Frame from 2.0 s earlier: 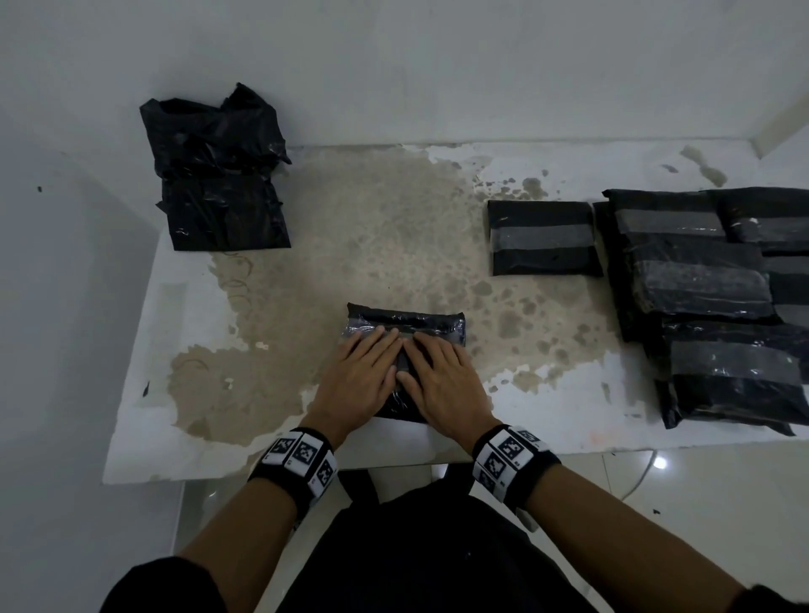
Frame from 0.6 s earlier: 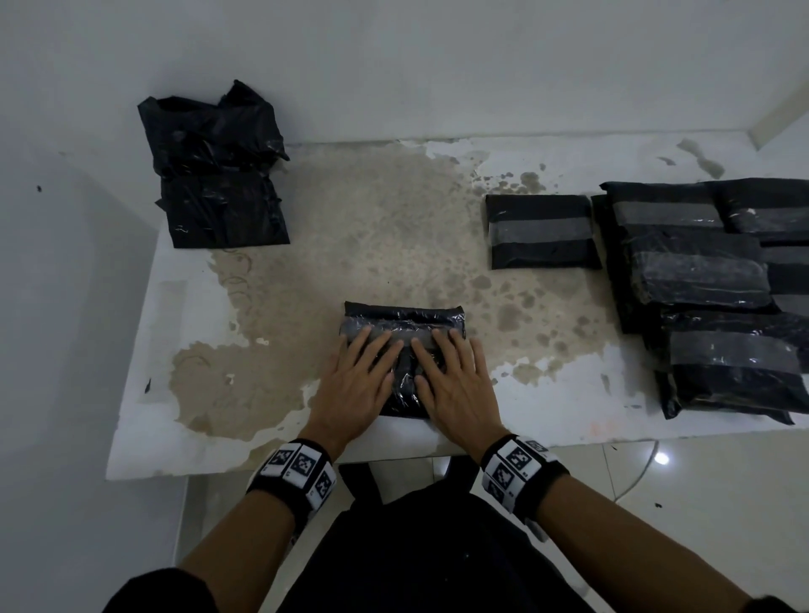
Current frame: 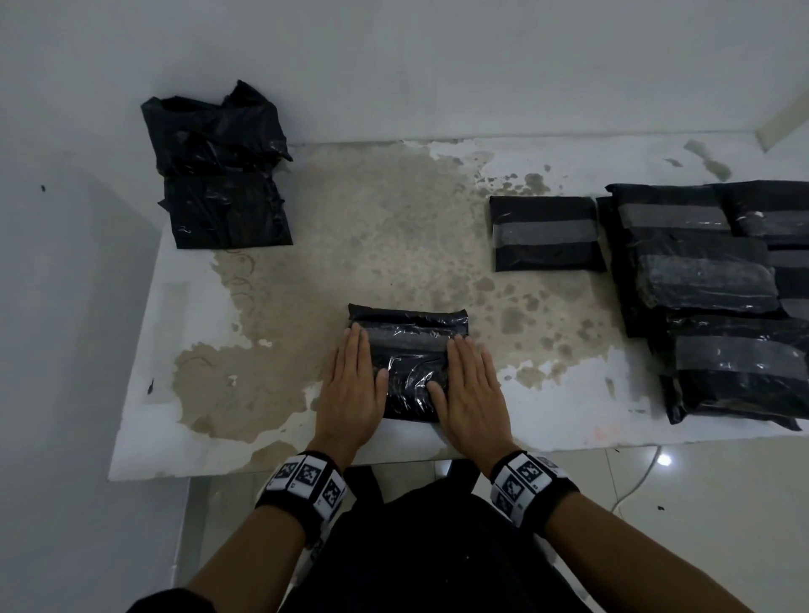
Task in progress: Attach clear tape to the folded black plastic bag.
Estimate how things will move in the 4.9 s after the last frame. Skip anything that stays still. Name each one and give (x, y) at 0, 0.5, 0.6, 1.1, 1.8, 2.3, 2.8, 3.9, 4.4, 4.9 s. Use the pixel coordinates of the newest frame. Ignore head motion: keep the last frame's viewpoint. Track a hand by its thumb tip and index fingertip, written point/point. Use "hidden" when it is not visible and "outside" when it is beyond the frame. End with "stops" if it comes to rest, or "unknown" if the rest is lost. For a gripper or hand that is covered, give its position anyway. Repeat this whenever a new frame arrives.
glossy black taped plastic bag: (408, 363) (409, 358) (409, 358) (408, 360) (407, 359) (408, 356) (408, 357) (486, 327) (551, 313) (571, 316)
left hand: (381, 368)/(360, 337) (394, 357)/(379, 330) (390, 353)/(370, 325) (379, 347)/(351, 324) (359, 339)/(360, 340) (387, 329)/(367, 332) (379, 332)/(363, 335) (421, 302)/(437, 320) (430, 340)/(431, 330) (426, 342)/(430, 337)
right hand: (433, 378)/(457, 346) (414, 365)/(432, 327) (419, 359)/(442, 325) (452, 353)/(456, 333) (448, 334)/(445, 358) (428, 333)/(458, 332) (439, 332)/(459, 333) (540, 296)/(519, 313) (518, 330)/(540, 291) (532, 334)/(551, 294)

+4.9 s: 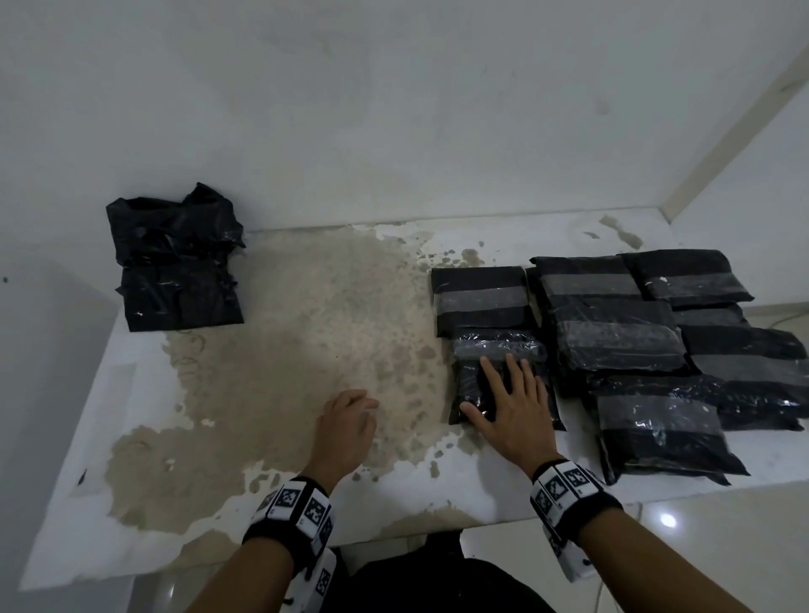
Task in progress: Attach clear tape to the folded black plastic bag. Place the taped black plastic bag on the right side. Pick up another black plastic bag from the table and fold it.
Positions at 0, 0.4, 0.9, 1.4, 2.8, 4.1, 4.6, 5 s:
small glossy black plastic bag: (181, 294) (181, 294) (181, 294) (189, 298) (356, 412) (348, 421) (342, 404) (343, 397)
left hand: (369, 413)/(375, 407) (335, 401)/(349, 395) (189, 318)/(172, 308) (183, 297)/(124, 290) (355, 435)/(332, 389) (313, 364)/(312, 369) (284, 351)/(287, 353) (318, 375)/(319, 380)
right hand: (465, 401)/(485, 360) (447, 359)/(477, 332) (455, 363)/(473, 342) (454, 361)/(473, 335) (384, 384)/(374, 368) (399, 368)/(404, 366) (377, 351)/(393, 346) (377, 366)/(371, 362)

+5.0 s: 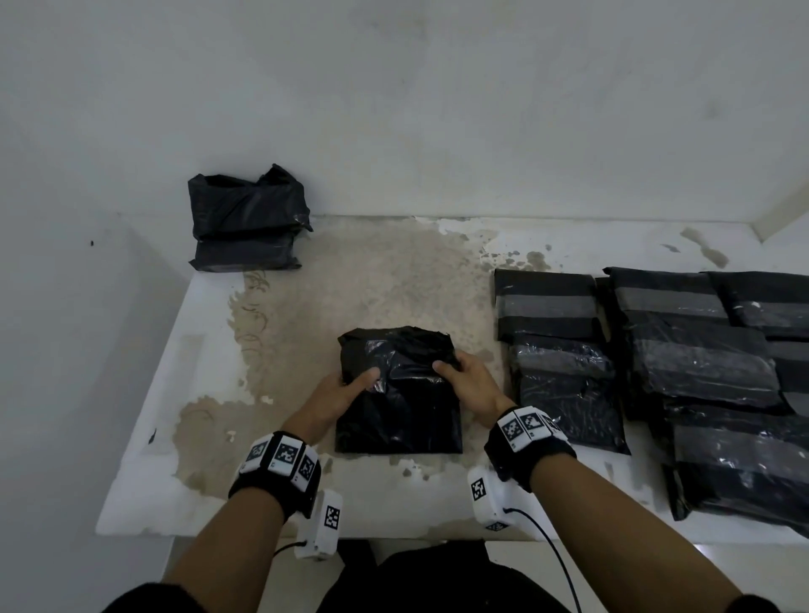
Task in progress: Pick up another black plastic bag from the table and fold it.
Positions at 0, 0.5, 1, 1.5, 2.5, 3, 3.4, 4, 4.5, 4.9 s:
small glossy black plastic bag: (398, 392) (410, 394) (418, 391) (399, 363) (397, 380) (398, 390) (395, 396) (393, 396) (404, 389) (409, 389)
left hand: (380, 368)/(376, 371) (365, 353)/(376, 367) (400, 379)/(401, 381) (385, 360)/(385, 355) (384, 357)/(381, 352) (391, 363)/(385, 350) (382, 370)/(378, 364) (357, 359)/(361, 360) (353, 352)/(359, 356) (348, 354)/(361, 359)
right hand: (435, 365)/(429, 360) (447, 356)/(452, 361) (454, 349)/(459, 356) (465, 340)/(468, 356) (440, 380)/(450, 367) (441, 397)/(437, 369) (440, 348)/(429, 361) (441, 375)/(446, 374) (454, 347)/(455, 355) (472, 343)/(457, 355)

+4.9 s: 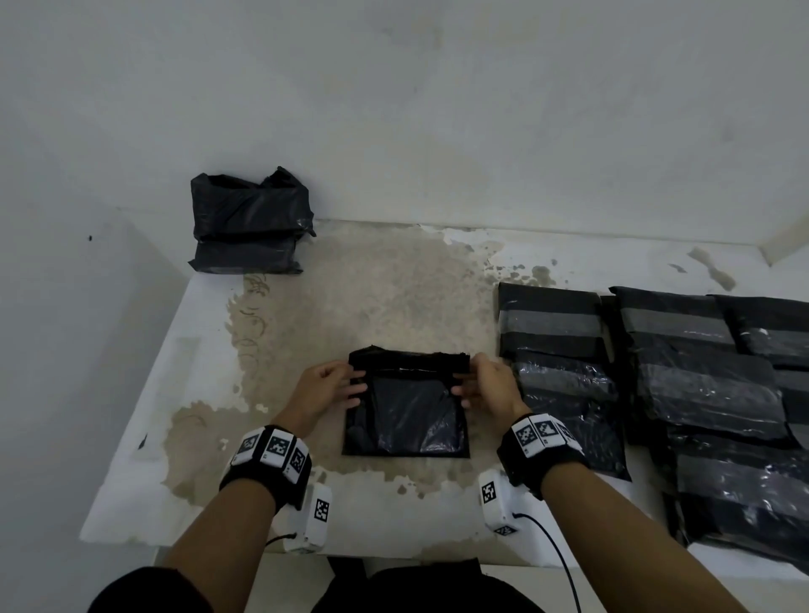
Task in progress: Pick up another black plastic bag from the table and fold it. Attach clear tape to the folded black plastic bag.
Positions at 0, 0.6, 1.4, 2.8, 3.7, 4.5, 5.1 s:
strip of clear tape: hidden hidden hidden hidden (222, 384) (375, 396) (402, 398)
left hand: (347, 364)/(359, 370) (353, 391)/(366, 379) (398, 428)/(396, 395) (254, 396)/(234, 367) (240, 365)/(241, 370) (359, 364)/(357, 363) (356, 393)/(360, 393)
right hand: (474, 358)/(457, 369) (460, 397)/(444, 385) (402, 421)/(404, 390) (401, 441)/(405, 405) (401, 438)/(403, 405) (383, 407)/(376, 419) (443, 400)/(445, 412)

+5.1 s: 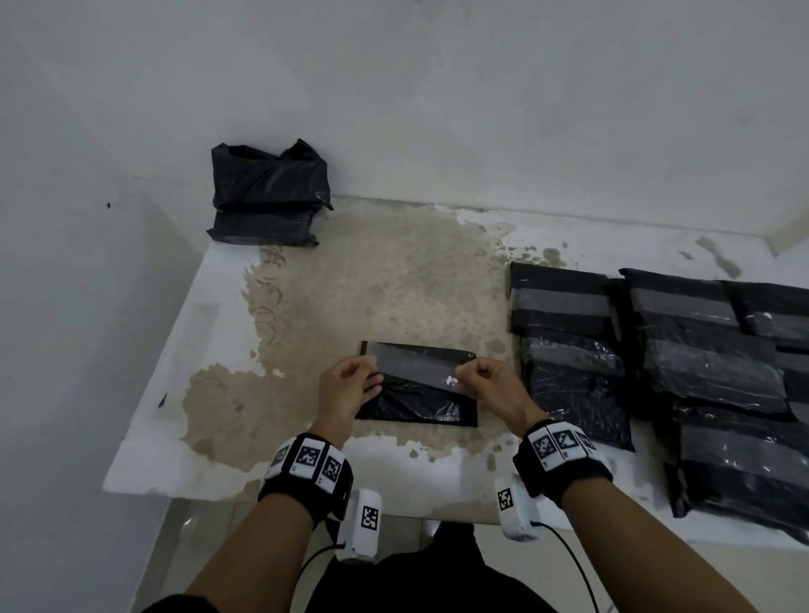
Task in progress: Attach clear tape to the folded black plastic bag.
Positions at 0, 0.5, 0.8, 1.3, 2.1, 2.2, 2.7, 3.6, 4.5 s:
strip of clear tape: (416, 367) (414, 380) (414, 383) (413, 387) stops
left hand: (371, 360)/(375, 360) (363, 376)/(370, 379) (361, 381)/(368, 384) (361, 381)/(367, 387) (364, 385)/(363, 392) (366, 384)/(363, 392) (362, 383)/(352, 394) (409, 420)/(399, 382) (399, 392)/(362, 369)
right hand: (456, 370)/(458, 382) (460, 375)/(459, 383) (459, 378)/(459, 384) (456, 382)/(456, 388) (455, 383)/(453, 388) (454, 383)/(452, 388) (456, 385)/(467, 382) (426, 429)/(445, 390) (448, 402)/(469, 381)

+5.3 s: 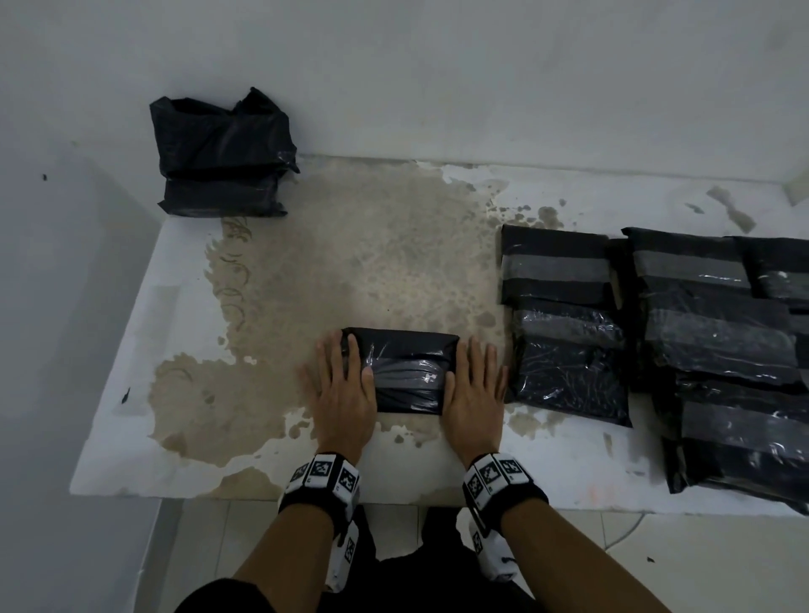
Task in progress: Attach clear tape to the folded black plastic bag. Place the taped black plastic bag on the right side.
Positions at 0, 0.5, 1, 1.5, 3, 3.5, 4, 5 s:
small glossy black plastic bag: (399, 370) (399, 369) (398, 371) (405, 361) (586, 455) (593, 450) (589, 447) (581, 440)
strip of clear tape: (401, 374) (399, 372) (398, 371) (403, 359) (580, 454) hidden hidden hidden
matte black plastic bag: (224, 135) (224, 135) (224, 135) (224, 135) (224, 135) (224, 135) (219, 131) (365, 289)
left hand: (363, 368)/(348, 338) (387, 378)/(350, 339) (371, 373)/(345, 342) (378, 350)/(371, 339) (429, 397)/(427, 372) (344, 318)/(346, 309) (200, 172)/(162, 174) (342, 299)/(319, 285)
right hand: (454, 371)/(466, 342) (405, 372)/(448, 332) (434, 365)/(450, 329) (409, 405)/(420, 333) (549, 468)/(576, 433) (545, 439)/(578, 395) unknown

